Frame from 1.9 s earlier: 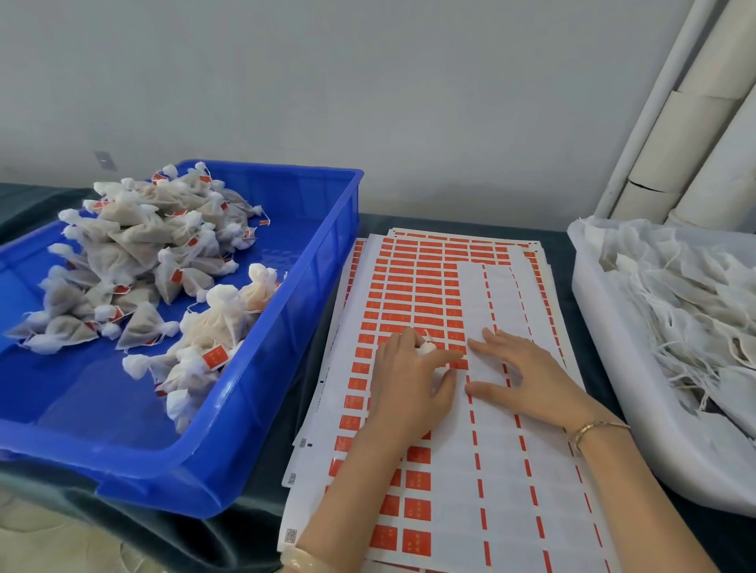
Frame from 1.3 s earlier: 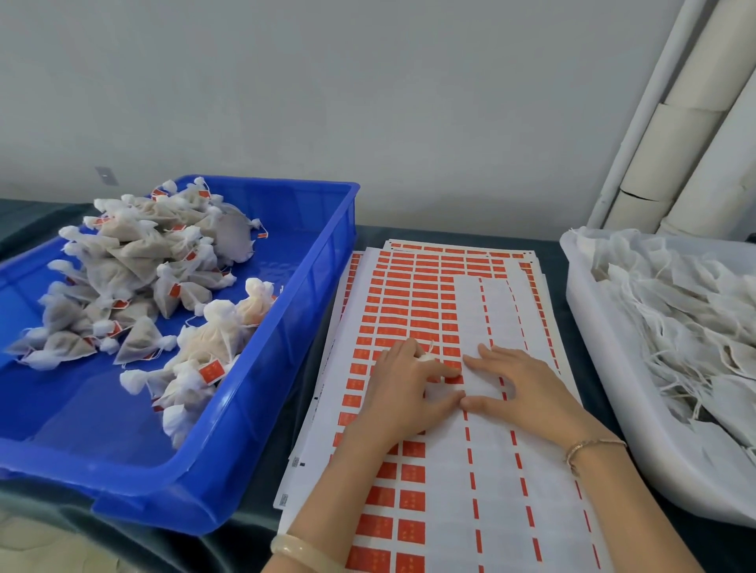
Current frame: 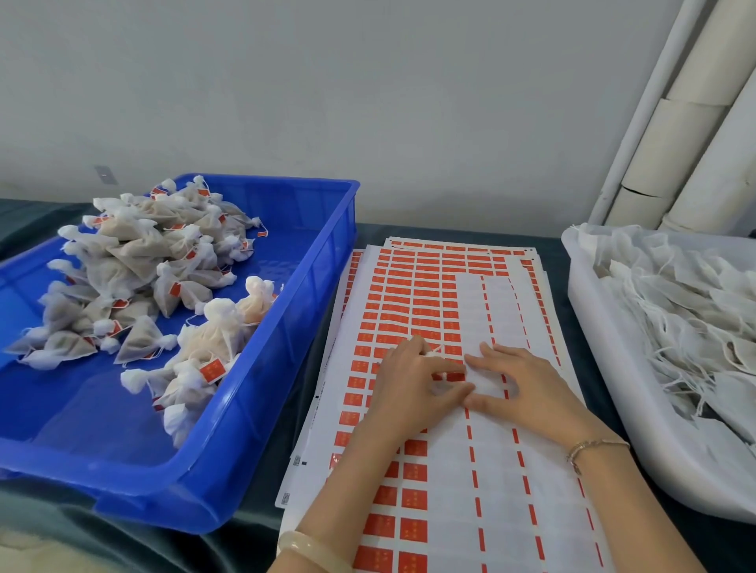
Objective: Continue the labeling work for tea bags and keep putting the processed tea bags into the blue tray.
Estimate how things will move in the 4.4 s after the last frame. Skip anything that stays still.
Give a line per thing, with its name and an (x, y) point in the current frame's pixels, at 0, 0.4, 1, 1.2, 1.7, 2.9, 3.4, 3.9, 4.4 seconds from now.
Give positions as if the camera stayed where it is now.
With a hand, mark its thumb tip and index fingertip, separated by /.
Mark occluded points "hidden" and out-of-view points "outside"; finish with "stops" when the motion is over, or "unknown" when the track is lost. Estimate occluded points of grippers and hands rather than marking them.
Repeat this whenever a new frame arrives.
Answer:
white drawstring tea bag: (431, 357) (438, 359) (421, 346) (399, 340) (420, 358) (422, 368) (424, 365) (430, 375) (423, 373)
red sticker label: (451, 377) (454, 377) (440, 365) (428, 353) (453, 357) (457, 390) (485, 355) (476, 377) (470, 373)
left hand: (474, 377)/(464, 357) (473, 375)/(469, 361) (451, 355)/(446, 346) (430, 336)/(422, 330) (456, 353)/(455, 348) (445, 350)/(460, 329) (458, 360)/(456, 358) (470, 375)/(468, 370) (468, 365)/(466, 364)
right hand: (460, 394)/(465, 348) (461, 396)/(464, 351) (461, 396)/(465, 348) (461, 395)/(465, 348) (454, 376)/(456, 343) (453, 375)/(442, 364) (491, 339)/(480, 340) (473, 357)/(475, 351) (466, 364)/(462, 359)

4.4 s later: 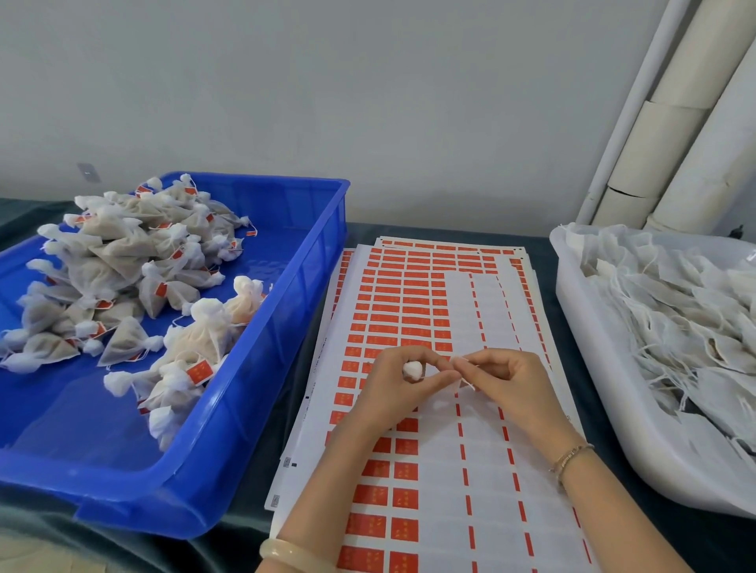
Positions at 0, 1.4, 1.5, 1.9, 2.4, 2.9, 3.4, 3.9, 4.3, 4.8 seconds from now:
red sticker label: (461, 372) (456, 357) (457, 358) (459, 357) (460, 360) (451, 363) (447, 373) (445, 364) (450, 367) (454, 367)
left hand: (459, 364)/(456, 363) (447, 354)/(448, 356) (449, 356)/(450, 357) (451, 357)/(452, 360) (453, 361)/(458, 359) (443, 356)/(451, 363) (438, 351)/(449, 363) (438, 347)/(447, 355) (453, 366)/(453, 358) (450, 362)/(449, 342)
right hand: (457, 363)/(452, 358) (457, 366)/(462, 344) (458, 364)/(463, 345) (461, 355)/(458, 339) (458, 363)/(456, 352) (457, 371)/(453, 356) (450, 379)/(445, 361) (447, 377)/(442, 356) (452, 368)/(452, 358) (453, 362)/(453, 356)

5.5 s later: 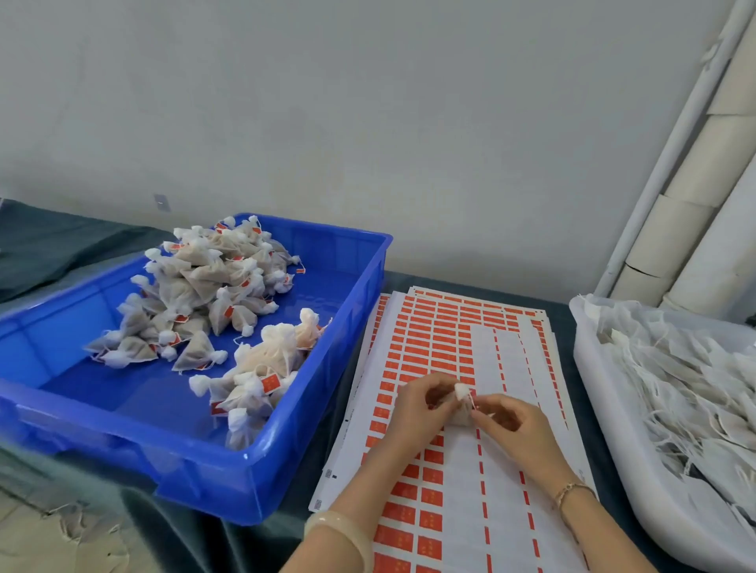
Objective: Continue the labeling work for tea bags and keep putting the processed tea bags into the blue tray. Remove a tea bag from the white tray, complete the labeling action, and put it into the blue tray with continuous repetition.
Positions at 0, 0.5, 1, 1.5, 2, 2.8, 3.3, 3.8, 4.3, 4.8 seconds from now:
white drawstring tea bag: (462, 404) (373, 352) (276, 329) (216, 428) stops
white drawstring tea bag: hidden hidden hidden hidden outside outside (579, 400) (466, 409) (461, 409) (445, 417)
left hand: (462, 393)/(465, 383) (376, 353)/(379, 338) (271, 333)/(273, 309) (612, 381)/(617, 357) (722, 495)/(722, 479) outside/(755, 378) (576, 365)/(582, 357) (470, 391)/(461, 390) (456, 384)/(449, 387) (460, 387)/(462, 392)
right hand: (469, 412)/(470, 400) (376, 350)/(379, 339) (288, 338)/(298, 313) (625, 369)/(641, 344) (727, 478)/(738, 470) outside (609, 351)/(598, 353) (467, 396)/(477, 380) (491, 393)/(490, 387) (475, 403)/(475, 395)

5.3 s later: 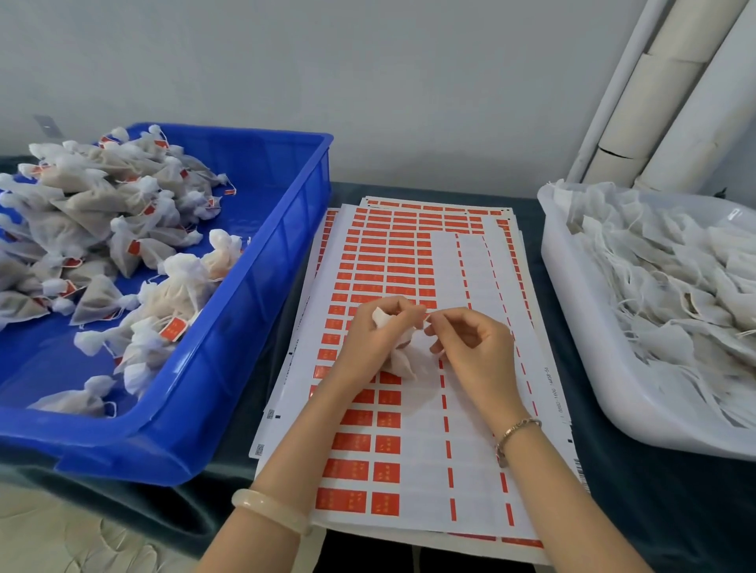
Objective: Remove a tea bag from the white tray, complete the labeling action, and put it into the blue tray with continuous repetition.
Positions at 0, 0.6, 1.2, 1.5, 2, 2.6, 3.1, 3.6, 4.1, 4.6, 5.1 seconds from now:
white drawstring tea bag: (396, 343) (401, 344) (406, 345) (409, 341) (419, 340) (406, 313) (378, 286) (393, 298) (405, 300) (403, 311) (422, 322)
left hand: (421, 305)/(425, 320) (420, 307)/(425, 316) (408, 303)/(414, 298) (409, 297)/(417, 300) (425, 321)/(437, 340) (405, 294)/(426, 303) (367, 270)/(384, 258) (396, 303)/(402, 287) (406, 307)/(410, 292) (400, 292)/(415, 298) (422, 305)/(432, 308)
right hand: (432, 314)/(428, 311) (443, 315)/(446, 324) (477, 306)/(483, 322) (496, 295)/(491, 304) (508, 283)/(492, 276) (514, 288)/(498, 276) (448, 311)/(448, 319) (424, 322)/(421, 328) (412, 329)/(397, 330) (428, 316)/(426, 301) (433, 313)/(438, 307)

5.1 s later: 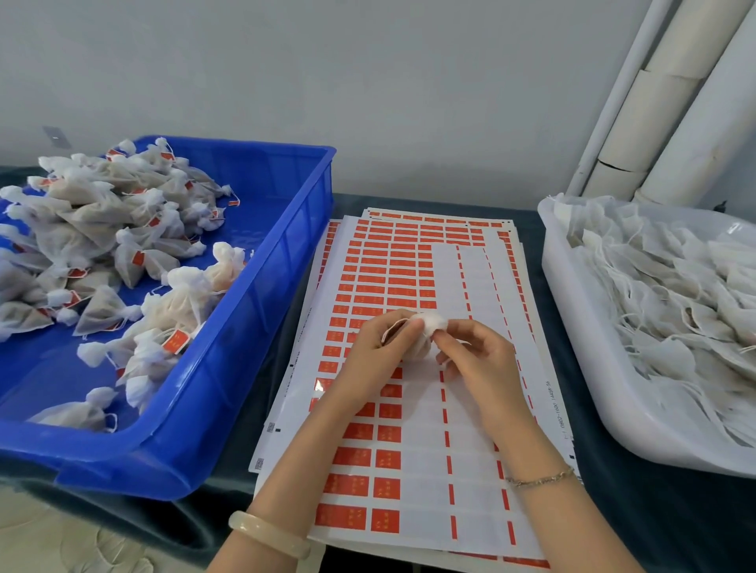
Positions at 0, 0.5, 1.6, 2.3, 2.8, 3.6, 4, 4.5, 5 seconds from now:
white drawstring tea bag: (423, 336) (418, 339) (411, 362) (414, 360) (407, 357) (414, 363) (413, 346) (369, 314) (380, 321)
left hand: (423, 318)/(433, 321) (416, 317)/(424, 321) (419, 328)/(424, 341) (417, 311)/(428, 318) (427, 323)/(428, 321) (442, 333)/(451, 339) (446, 335)/(453, 335) (386, 297)/(395, 294) (401, 303)/(409, 285)
right hand: (434, 326)/(439, 320) (441, 337)/(439, 335) (417, 353)/(422, 331) (415, 343)/(426, 328) (423, 346)/(434, 337) (462, 326)/(469, 323) (474, 321)/(479, 320) (461, 321)/(464, 320) (434, 336)/(450, 295)

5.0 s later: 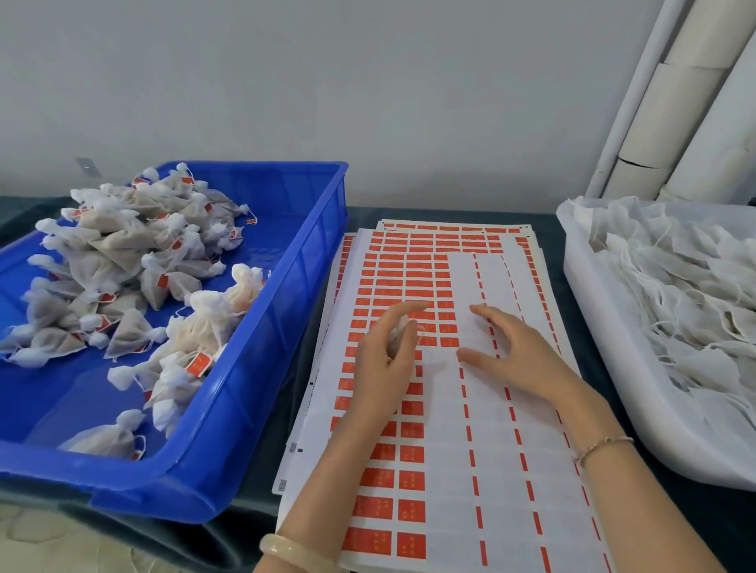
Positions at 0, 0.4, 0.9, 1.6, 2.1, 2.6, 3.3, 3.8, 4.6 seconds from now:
white drawstring tea bag: (398, 337) (429, 325) (425, 341) (426, 339) (424, 339) (428, 341) (412, 323) (399, 308) (405, 309)
red sticker label: (441, 341) (441, 341) (441, 341) (441, 341) (441, 341) (449, 344) (440, 332) (442, 310) (449, 330)
left hand: (419, 318)/(426, 299) (445, 320)/(447, 302) (457, 347)/(450, 319) (458, 355)/(444, 323) (455, 348)/(447, 327) (456, 343)/(460, 333) (442, 321)/(442, 325) (438, 296)/(435, 299) (439, 283)/(444, 284)
right hand: (454, 350)/(469, 306) (451, 365)/(468, 311) (454, 365)/(468, 307) (453, 362)/(463, 315) (458, 358)/(463, 320) (457, 359)/(462, 321) (456, 359)/(462, 321) (447, 337)/(457, 300) (436, 324)/(429, 331)

